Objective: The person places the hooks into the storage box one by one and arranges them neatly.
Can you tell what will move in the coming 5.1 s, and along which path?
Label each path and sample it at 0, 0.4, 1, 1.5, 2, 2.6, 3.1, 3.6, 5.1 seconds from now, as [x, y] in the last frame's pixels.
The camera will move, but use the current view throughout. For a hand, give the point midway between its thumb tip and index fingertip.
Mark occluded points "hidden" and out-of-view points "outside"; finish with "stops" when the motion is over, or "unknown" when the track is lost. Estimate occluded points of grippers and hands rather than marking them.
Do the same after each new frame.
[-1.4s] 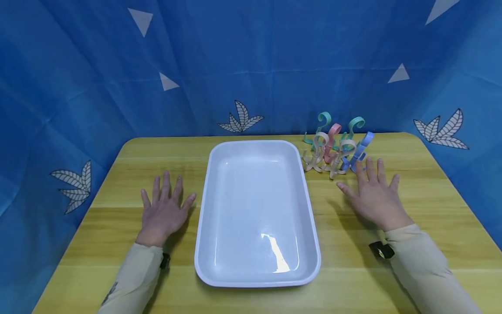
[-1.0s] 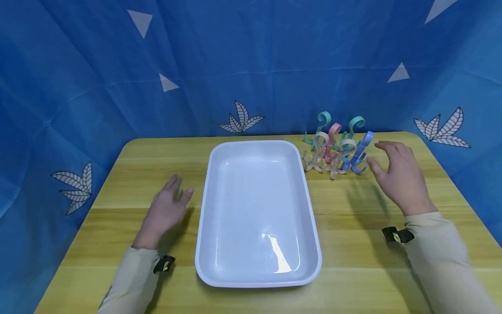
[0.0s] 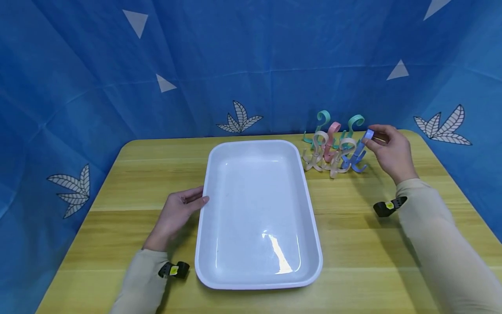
blue plastic hook: [359, 152] [362, 149] [382, 141] [380, 153] [346, 164] [304, 164] [272, 161] [254, 159] [239, 160]
right hand: [367, 133] [372, 130] [390, 120] [387, 132] [352, 147] [304, 146] [268, 145] [247, 145] [247, 143]

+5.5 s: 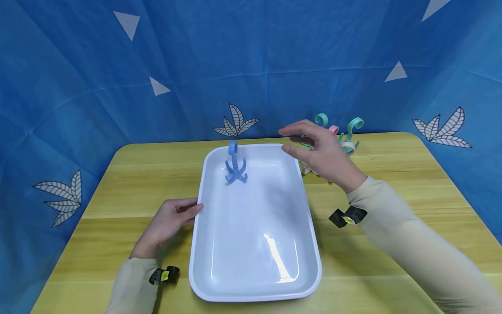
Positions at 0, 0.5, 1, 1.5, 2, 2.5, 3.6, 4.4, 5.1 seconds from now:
beige plastic hook: [346, 147] [346, 147] [346, 147] [346, 147] [339, 162] [342, 162] [351, 164] [327, 160] [292, 150]
right hand: [282, 141] [329, 136] [351, 135] [351, 141] [347, 144] [351, 142] [357, 142] [333, 137] [293, 129]

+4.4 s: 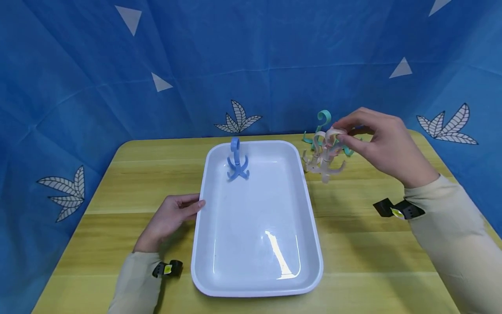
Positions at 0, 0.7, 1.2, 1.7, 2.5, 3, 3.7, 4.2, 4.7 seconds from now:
beige plastic hook: [329, 156] [292, 147] [279, 148] [276, 155] [276, 162] stops
right hand: [335, 134] [295, 126] [280, 127] [276, 138] [281, 143] [300, 132] [342, 116] [366, 106] [364, 109]

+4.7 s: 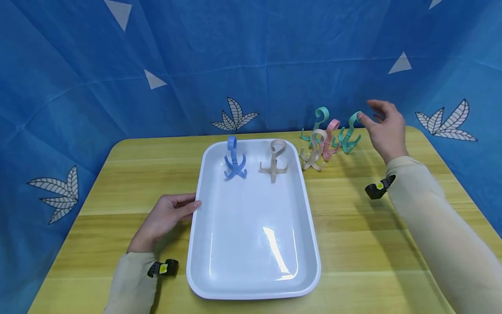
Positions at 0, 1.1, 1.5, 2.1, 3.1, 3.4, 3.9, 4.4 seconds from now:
green plastic hook: [350, 133] [350, 132] [356, 131] [367, 132] [365, 154] [358, 156] [349, 159] [336, 166]
right hand: [363, 106] [357, 113] [364, 109] [376, 110] [373, 131] [368, 136] [359, 141] [343, 147]

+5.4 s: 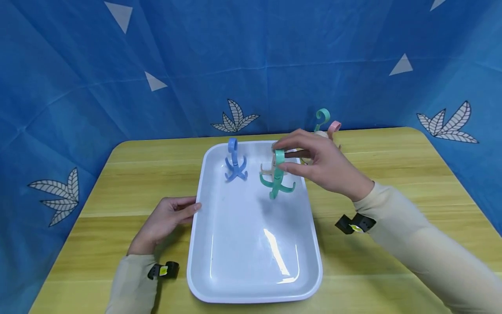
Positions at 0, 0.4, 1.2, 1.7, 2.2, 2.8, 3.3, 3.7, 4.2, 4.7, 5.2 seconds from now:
green plastic hook: [278, 175] [272, 178] [249, 186] [237, 191] stops
pink plastic hook: [333, 131] [333, 131] [333, 131] [333, 131] [333, 131] [333, 131] [333, 131] [333, 131] [333, 131] [333, 131] [329, 143]
right hand: [279, 158] [271, 162] [243, 171] [230, 177] [233, 171] [267, 144] [297, 138] [324, 125] [338, 120] [336, 122] [334, 126]

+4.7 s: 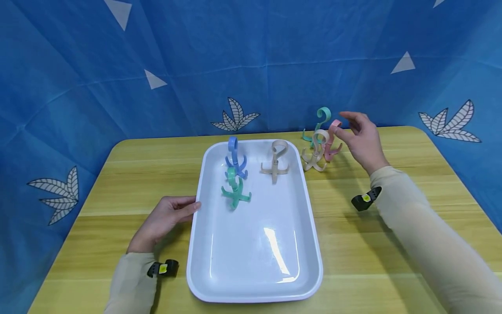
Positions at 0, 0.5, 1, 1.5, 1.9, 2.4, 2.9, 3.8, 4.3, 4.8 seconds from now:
pink plastic hook: [331, 141] [330, 142] [336, 138] [357, 130] [367, 136] [364, 146] [362, 155] [348, 167] [332, 166] [303, 168]
right hand: [337, 120] [335, 124] [343, 120] [366, 112] [376, 116] [373, 127] [370, 137] [356, 151] [340, 150] [306, 153]

